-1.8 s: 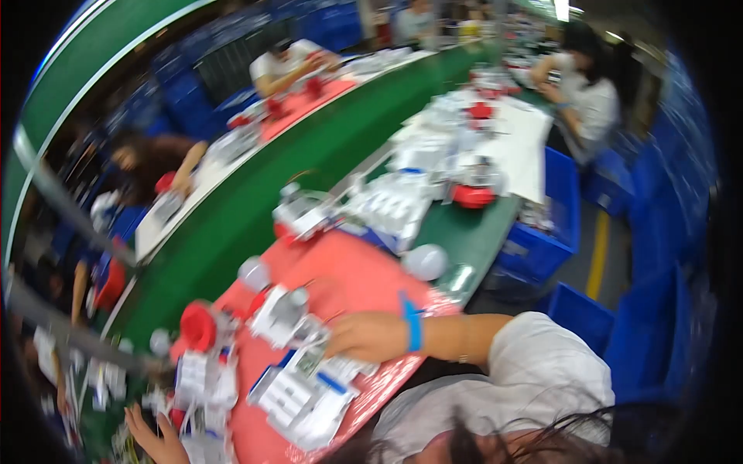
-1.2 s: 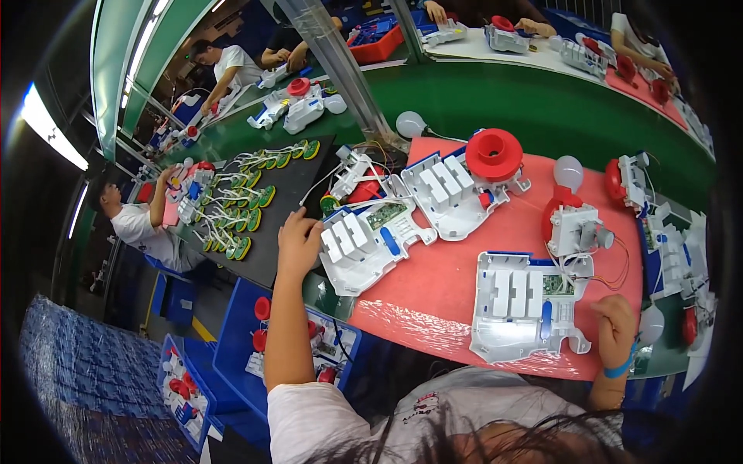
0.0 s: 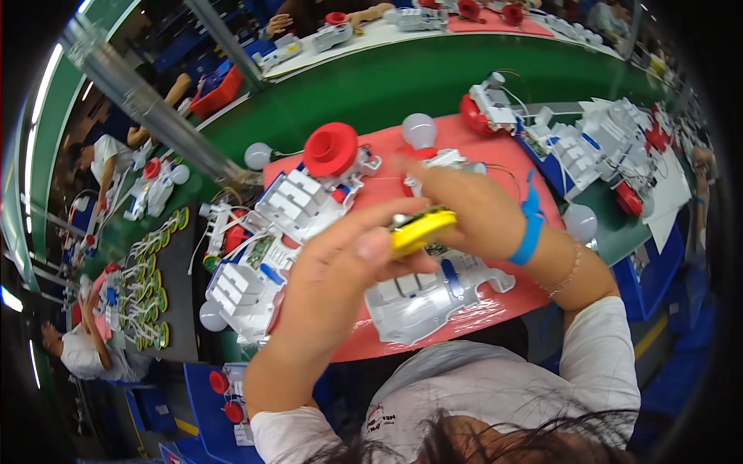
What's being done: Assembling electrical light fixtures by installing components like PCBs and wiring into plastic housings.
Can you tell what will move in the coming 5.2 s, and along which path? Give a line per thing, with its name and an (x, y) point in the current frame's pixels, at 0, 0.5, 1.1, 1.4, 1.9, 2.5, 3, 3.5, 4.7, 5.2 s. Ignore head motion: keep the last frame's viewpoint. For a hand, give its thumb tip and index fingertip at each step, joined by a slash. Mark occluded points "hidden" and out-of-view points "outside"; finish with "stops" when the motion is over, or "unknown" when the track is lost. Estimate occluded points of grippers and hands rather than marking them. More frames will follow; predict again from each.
white and blue plastic housing: (427, 296) (427, 296) (427, 296) (427, 296) (427, 296) (427, 296) (439, 277) (352, 26) (346, 40) (346, 40)
yellow disc with circuit board: (421, 231) (383, 180) (420, 183) (410, 200) (403, 211) (398, 218) (412, 256) hidden (475, 72) (475, 72)
white and blue plastic housing: (565, 157) (565, 157) (565, 157) (565, 157) (565, 157) (565, 157) (565, 157) (565, 157) (569, 144) (522, 190)
motor unit with red wheel: (488, 110) (488, 110) (488, 110) (488, 110) (488, 110) (488, 110) (488, 110) (488, 110) (495, 119) (454, 219)
left hand: (374, 229)/(415, 199) (356, 170)/(390, 161) (406, 172)/(423, 164) (395, 187)/(413, 181) (389, 199)/(406, 192) (388, 215)/(403, 200) (421, 292)/(414, 234) (330, 39)/(328, 39) (500, 131)/(499, 87) (457, 196)/(439, 160)
right hand: (420, 228)/(399, 175) (442, 255)/(435, 237) (438, 256)/(434, 250) (439, 252)/(429, 247) (440, 253)/(434, 251) (436, 260)/(427, 253) (496, 215)/(484, 188) (604, 202)/(601, 191) (571, 169)/(579, 147) (553, 221)/(550, 195)

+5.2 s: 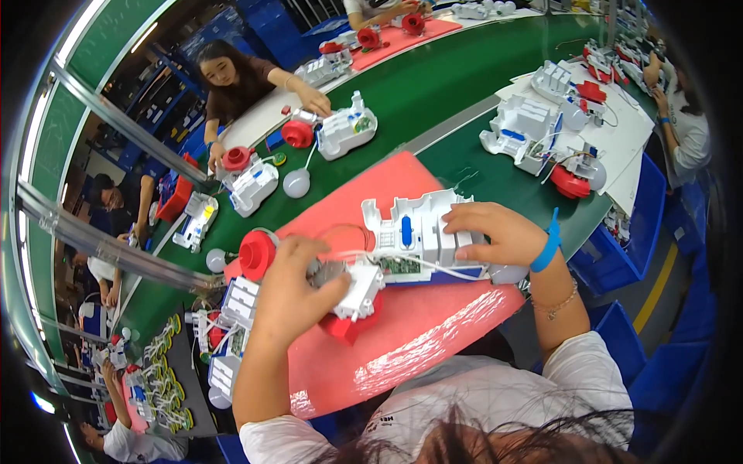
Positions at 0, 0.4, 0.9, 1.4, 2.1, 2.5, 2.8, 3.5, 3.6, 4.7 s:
white and blue plastic housing: (427, 235) (411, 251) (415, 246) (403, 264) (382, 279) stops
motor unit with red wheel: (351, 298) (351, 338) (350, 343) (314, 284) (321, 272) (309, 284) (314, 278) (324, 272) stops
left hand: (343, 281)/(324, 251) (341, 351)/(296, 309) (360, 383)/(312, 313) (282, 293)/(287, 259) (273, 271)/(298, 255) (277, 313)/(284, 253) (268, 292)/(287, 252) (277, 265)/(299, 250) (274, 264)/(302, 255) (310, 284)/(316, 262)
right hand: (465, 258)/(456, 232) (446, 306)/(422, 279) (394, 297)/(372, 279) (451, 305)/(442, 267) (363, 286)/(365, 271) (348, 287)/(356, 275) (352, 275)/(361, 264) (374, 263)/(377, 255) (373, 271)/(376, 264) (381, 286)/(383, 280)

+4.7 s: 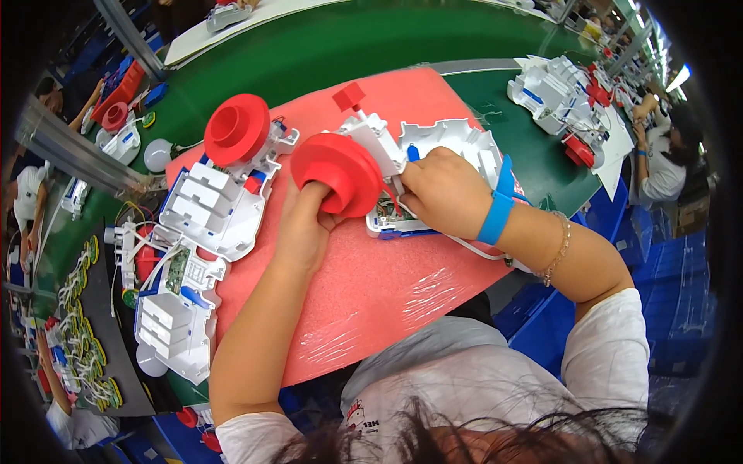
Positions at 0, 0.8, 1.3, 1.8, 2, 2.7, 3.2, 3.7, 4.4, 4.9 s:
motor unit with red wheel: (346, 165) (354, 176) (350, 176) (349, 173) (349, 173) (360, 178) stops
left hand: (324, 175)/(328, 150) (335, 184)/(334, 162) (333, 187)/(330, 158) (328, 184)/(332, 160) (330, 183)/(329, 160) (338, 186)/(334, 158) (329, 185)/(337, 163) (335, 187)/(341, 166) stops
right hand: (409, 196)/(414, 188) (418, 201)/(417, 191) (417, 198)/(418, 188) (415, 198)/(420, 195) (419, 198)/(422, 197) (434, 202)/(431, 201) (420, 200)/(421, 197) stops

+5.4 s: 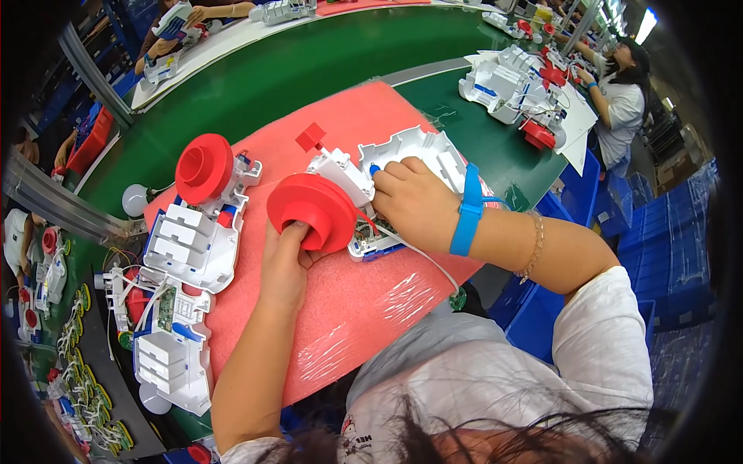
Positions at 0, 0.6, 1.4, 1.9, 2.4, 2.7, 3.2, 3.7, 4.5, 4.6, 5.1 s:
white and blue plastic housing: (409, 180) (409, 180) (409, 180) (408, 192) (403, 190) (401, 193) (407, 191) stops
motor unit with red wheel: (320, 203) (321, 203) (326, 202) (325, 207) (317, 246) stops
yellow disc with circuit board: hidden hidden hidden hidden hidden (104, 399) (103, 386) (90, 347) (356, 161) (326, 181) (369, 165)
left hand: (296, 216)/(304, 195) (295, 218)/(302, 195) (304, 219)/(308, 195) (304, 220)/(310, 198) (262, 288)/(226, 250) (113, 389)/(93, 392) (108, 400)/(103, 395) (40, 301)/(51, 275) (420, 169)/(413, 73) (399, 171)/(384, 75) (415, 155)/(387, 120)
right hand: (387, 212)/(385, 206) (386, 212)/(387, 207) (388, 217)/(376, 190) (427, 219)/(431, 183) (450, 239)/(451, 210) (470, 211)/(472, 194) (483, 204)/(483, 197) (473, 215)/(461, 193) (473, 274)/(447, 271) (463, 272)/(443, 268) (408, 202)/(402, 194)

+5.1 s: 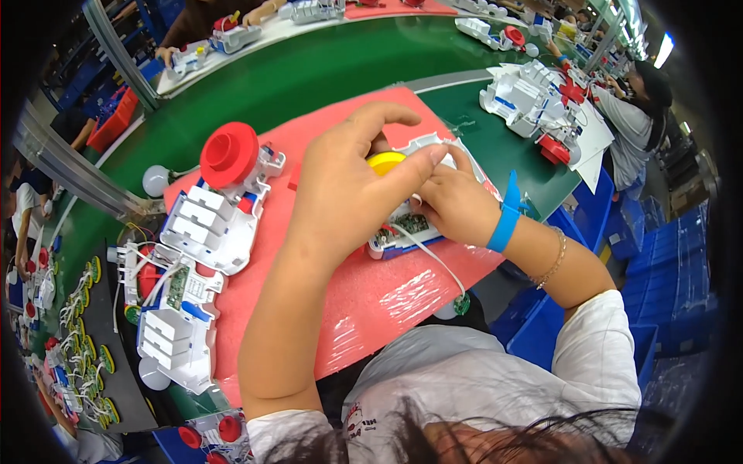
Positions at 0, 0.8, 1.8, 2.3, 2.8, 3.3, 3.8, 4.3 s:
white and blue plastic housing: (424, 197) (424, 197) (579, 179) outside (375, 34) stops
motor unit with red wheel: (333, 237) (333, 237) (508, 252) (307, 18) (330, 31) (318, 26) stops
yellow disc with circuit board: (388, 164) (366, 169) (436, 173) hidden hidden hidden hidden hidden
white and blue plastic housing: (212, 226) (212, 226) (212, 226) (212, 226) (212, 226) (217, 228) (351, 253) (357, 242)
motor unit with red wheel: (231, 157) (231, 157) (231, 157) (231, 157) (231, 157) (231, 157) (337, 168) (304, 155)
left hand: (430, 157)/(407, 124) (406, 161)/(387, 139) (458, 184)/(444, 119) (367, 161)/(348, 129) (382, 183)/(377, 160) (474, 276)/(472, 268) (363, 191)/(320, 128) (275, 132)/(274, 126)
right hand: (422, 205)/(417, 197) (425, 206)/(412, 198) (628, 232)/(642, 169) (375, 14)/outside (390, 52)/(393, 37) (280, 233)/(266, 225) (401, 246)/(398, 242) (421, 284)/(414, 276)

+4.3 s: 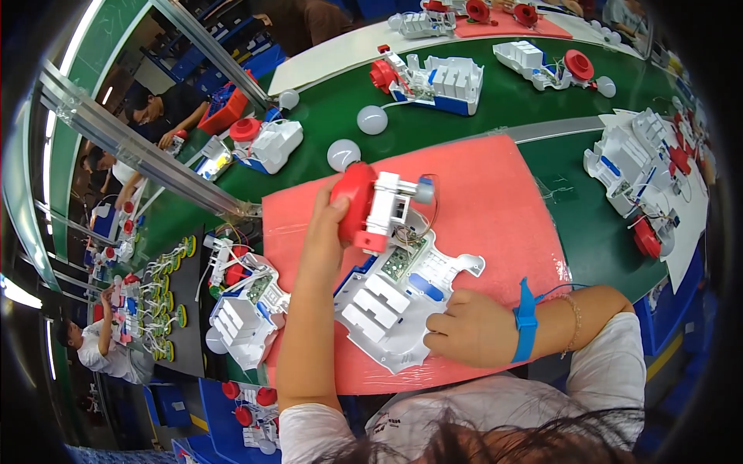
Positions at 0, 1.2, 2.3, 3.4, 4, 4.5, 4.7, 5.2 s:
white and blue plastic housing: (397, 299) (421, 314) (421, 312) (421, 312) (421, 312) (432, 296) (370, 260) (243, 111)
motor unit with red wheel: (374, 206) (369, 226) (369, 226) (369, 226) (369, 226) (369, 226) (352, 208) (295, 127)
yellow disc with circuit board: (182, 316) (179, 318) (341, 180) (368, 230) (375, 244) (414, 323) (320, 271) (195, 128)
left hand: (339, 195)/(347, 178) (194, 313)/(174, 307) (372, 162)/(369, 160) (374, 248)/(351, 224) (383, 263)/(361, 235) (421, 339)/(420, 295) (335, 274)/(338, 253) (220, 116)/(220, 109)
right hand: (446, 347)/(440, 339) (475, 341)/(462, 320) (430, 261)/(421, 251) (414, 284)/(410, 287) (414, 289)/(405, 286) (439, 202)/(428, 193) (448, 158)/(447, 146) (413, 119)/(419, 108)

